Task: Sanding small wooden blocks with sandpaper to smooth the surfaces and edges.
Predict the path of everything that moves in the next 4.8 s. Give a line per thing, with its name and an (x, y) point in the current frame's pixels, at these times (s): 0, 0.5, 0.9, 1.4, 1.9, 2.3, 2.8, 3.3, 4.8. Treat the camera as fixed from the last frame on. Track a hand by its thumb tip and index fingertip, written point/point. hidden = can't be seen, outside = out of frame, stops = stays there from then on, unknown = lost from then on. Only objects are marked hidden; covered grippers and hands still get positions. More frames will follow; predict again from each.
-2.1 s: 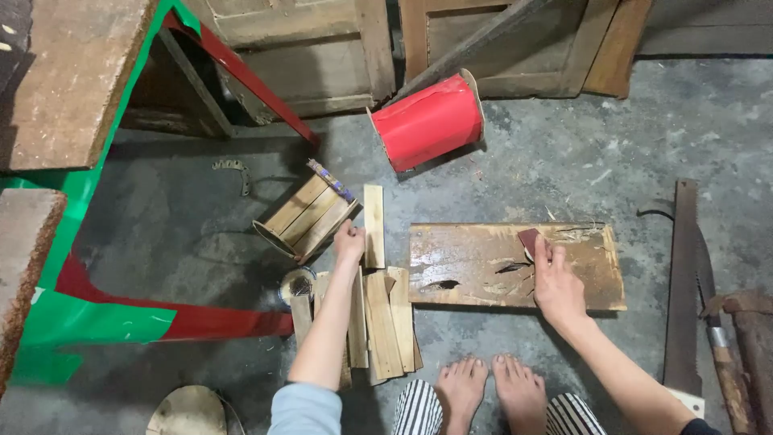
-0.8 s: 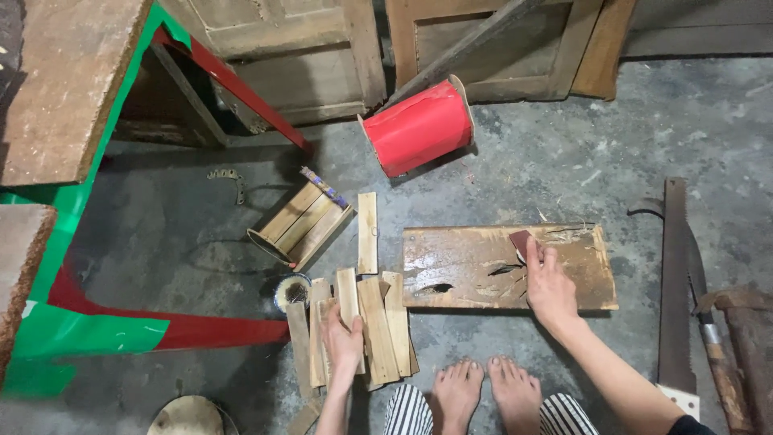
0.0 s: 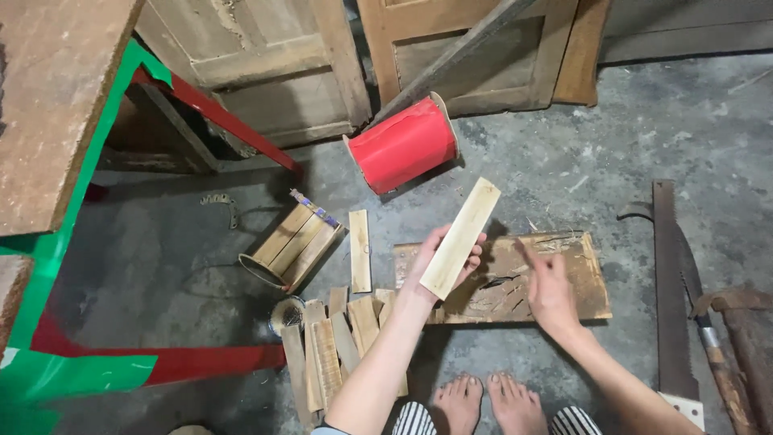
dark red sandpaper piece: (522, 248) (447, 294) (470, 245) (481, 230) (516, 211) (487, 232) (498, 225) (499, 224) (515, 250)
narrow pale wooden slat: (460, 238) (466, 248) (465, 252) (468, 255) (472, 263) (468, 261) (469, 263) (469, 265) (467, 273)
left hand: (453, 224)/(478, 229) (463, 235)/(484, 241) (462, 235)/(479, 243) (462, 238)/(479, 247) (469, 247)/(484, 253) (465, 245)/(481, 252) (467, 250)/(483, 256) (467, 250)/(483, 254) (468, 270)/(476, 270)
right hand: (535, 276)/(526, 245) (472, 328)/(450, 292) (496, 273)/(471, 238) (502, 261)/(481, 225) (535, 244)/(523, 211) (505, 257)/(483, 224) (512, 255)/(497, 216) (518, 250)/(499, 217) (529, 272)/(518, 251)

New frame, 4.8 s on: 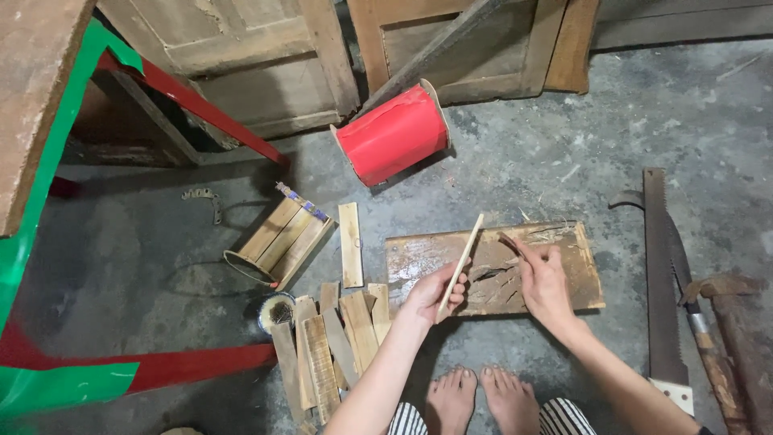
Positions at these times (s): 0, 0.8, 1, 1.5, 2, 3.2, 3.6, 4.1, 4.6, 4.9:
dark red sandpaper piece: (508, 243) (456, 278) (449, 299) (523, 199) (526, 203) (495, 223) (514, 211) (528, 203) (519, 211) (487, 238)
narrow pale wooden slat: (460, 267) (465, 255) (460, 255) (470, 253) (472, 255) (464, 253) (464, 254) (471, 258) stops
left hand: (461, 264)/(469, 264) (461, 256)/(466, 247) (452, 252)/(462, 242) (462, 255)/(468, 241) (462, 258)/(469, 244) (455, 242)/(473, 248) (454, 246)/(473, 250) (459, 250)/(479, 257) stops
right hand: (523, 266)/(512, 245) (485, 289)/(453, 264) (478, 319)/(452, 294) (549, 224)/(534, 189) (545, 226)/(528, 194) (518, 247)/(501, 215) (537, 232)/(525, 200) (554, 228)/(540, 193) (548, 233)/(525, 205) (513, 258)/(489, 230)

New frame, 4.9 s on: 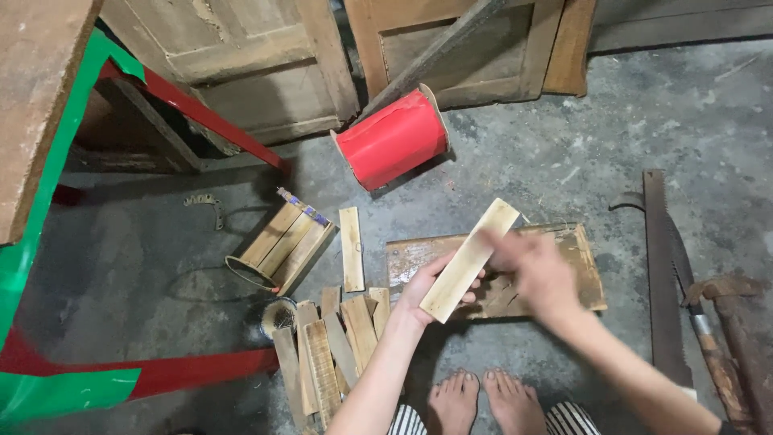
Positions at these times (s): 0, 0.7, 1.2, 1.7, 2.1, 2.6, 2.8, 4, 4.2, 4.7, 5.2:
dark red sandpaper piece: (488, 238) (507, 218) (468, 261) (511, 233) (505, 247) (507, 247) (506, 247) (504, 247) (520, 238) (462, 244) (472, 231)
narrow pale wooden slat: (470, 261) (469, 258) (471, 257) (459, 260) (352, 252) stops
wide yellowish wooden slat with nail holes: (361, 337) (361, 337) (361, 337) (361, 337) (361, 337) (361, 337) (353, 347) (398, 277) (432, 247) (456, 254) (450, 264)
left hand: (458, 252)/(477, 260) (459, 250)/(477, 255) (457, 250)/(472, 258) (450, 251)/(466, 259) (351, 249)/(344, 241) (345, 266)/(327, 257) (364, 314)/(346, 301) (403, 248)/(422, 246) (431, 223)/(462, 226) (450, 237)/(468, 241) (450, 238)/(470, 247)
right hand: (514, 258)/(490, 230) (525, 237)/(503, 210) (495, 275)/(467, 254) (530, 257)/(516, 229) (531, 266)/(512, 242) (532, 270)/(513, 242) (536, 274)/(515, 239) (530, 272)/(511, 244) (527, 255)/(515, 232) (489, 264)/(466, 242) (496, 252)/(476, 242)

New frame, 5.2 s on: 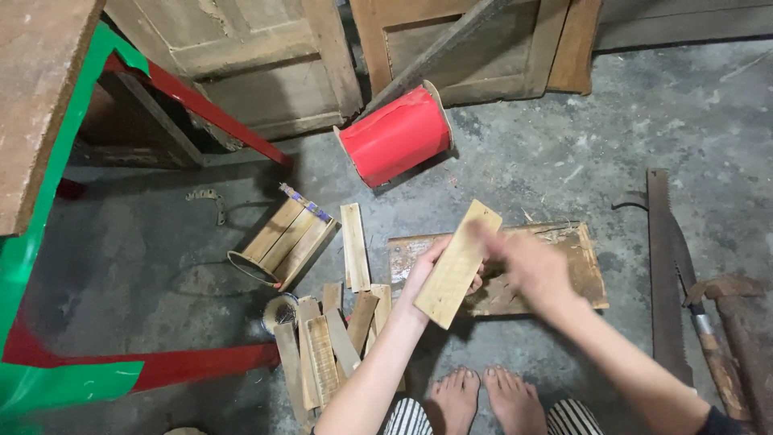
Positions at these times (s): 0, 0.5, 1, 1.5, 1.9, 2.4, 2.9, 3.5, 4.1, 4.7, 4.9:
dark red sandpaper piece: (477, 231) (486, 223) (514, 208) (517, 216) (473, 248) (505, 220) (534, 211) (439, 309) (497, 227) (476, 256) (511, 222)
left hand: (454, 238)/(474, 248) (456, 241)/(476, 249) (458, 249)/(480, 256) (459, 250)/(480, 258) (452, 245)/(470, 250) (460, 247)/(480, 254) (457, 248)/(479, 256) (458, 259)/(462, 248) (464, 264)/(468, 249) (458, 258)/(468, 249) (457, 255)/(471, 241)
right hand: (501, 252)/(481, 242) (508, 238)/(486, 217) (527, 221)/(508, 196) (539, 244)/(524, 210) (498, 271)/(476, 246) (516, 239)/(497, 212) (551, 238)/(541, 207) (466, 317)/(443, 304) (512, 244)/(487, 218) (504, 279)/(483, 253) (530, 244)/(512, 215)

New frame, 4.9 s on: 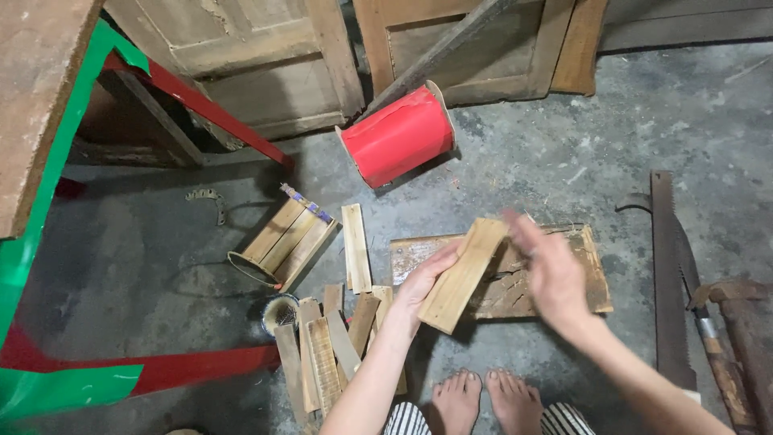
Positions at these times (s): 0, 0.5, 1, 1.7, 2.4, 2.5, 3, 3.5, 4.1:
dark red sandpaper piece: (513, 224) (444, 325) (451, 316) (445, 309) (553, 207) (529, 215) (466, 264) (501, 228) (482, 256)
wide yellowish wooden slat with nail holes: (464, 274) (477, 272) (477, 274) (475, 259) (470, 270) (472, 268) (465, 268) (465, 276) (469, 269)
left hand: (459, 256)/(473, 242) (460, 250)/(469, 243) (462, 264)/(474, 274) (457, 255)/(476, 264) (454, 259)/(476, 261) (456, 258)/(480, 260) (457, 268)/(465, 254) (466, 273)/(469, 256) (464, 270)/(464, 253)
right hand: (533, 246)/(515, 216) (479, 330)/(448, 314) (491, 320)/(455, 301) (479, 316)/(451, 302) (570, 235)/(558, 197) (549, 241)/(528, 207) (492, 271)/(462, 256) (514, 250)/(488, 220) (512, 278)/(485, 253)

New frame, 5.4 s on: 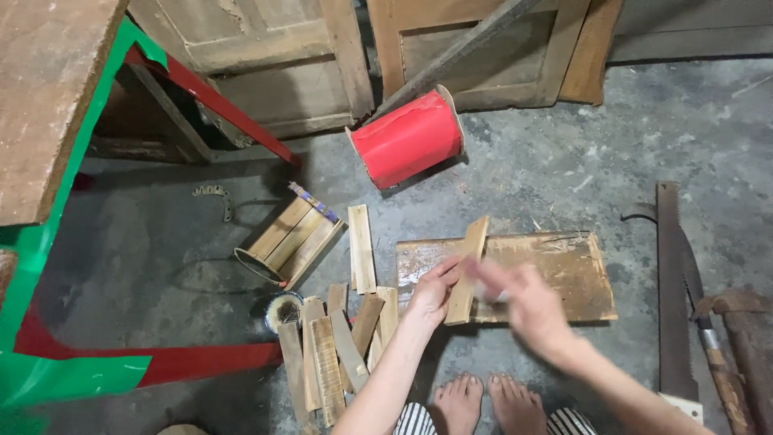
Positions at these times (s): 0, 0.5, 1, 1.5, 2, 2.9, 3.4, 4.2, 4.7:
dark red sandpaper piece: (478, 273) (511, 251) (466, 297) (456, 306) (480, 269) (513, 260) (514, 259) (514, 260) (452, 314)
wide yellowish wooden slat with nail holes: (467, 271) (471, 273) (475, 264) (476, 247) (484, 258) (361, 247) stops
pale yellow wooden slat: (385, 320) (385, 320) (385, 320) (385, 320) (385, 320) (385, 320) (385, 320) (402, 303) (495, 259)
left hand: (463, 272)/(459, 255) (462, 274)/(460, 251) (462, 270)/(468, 256) (453, 250)/(489, 253) (461, 260)/(485, 265) (371, 253)/(341, 243) (390, 324)/(374, 318) (384, 302)/(395, 289) (464, 263)/(483, 279)
right hand: (507, 295)/(476, 272) (536, 275)/(518, 246) (505, 313)/(473, 285) (499, 312)/(462, 295) (511, 275)/(482, 262) (539, 281)/(520, 256) (544, 284)/(525, 251) (544, 286)/(526, 252) (485, 321)/(456, 304)

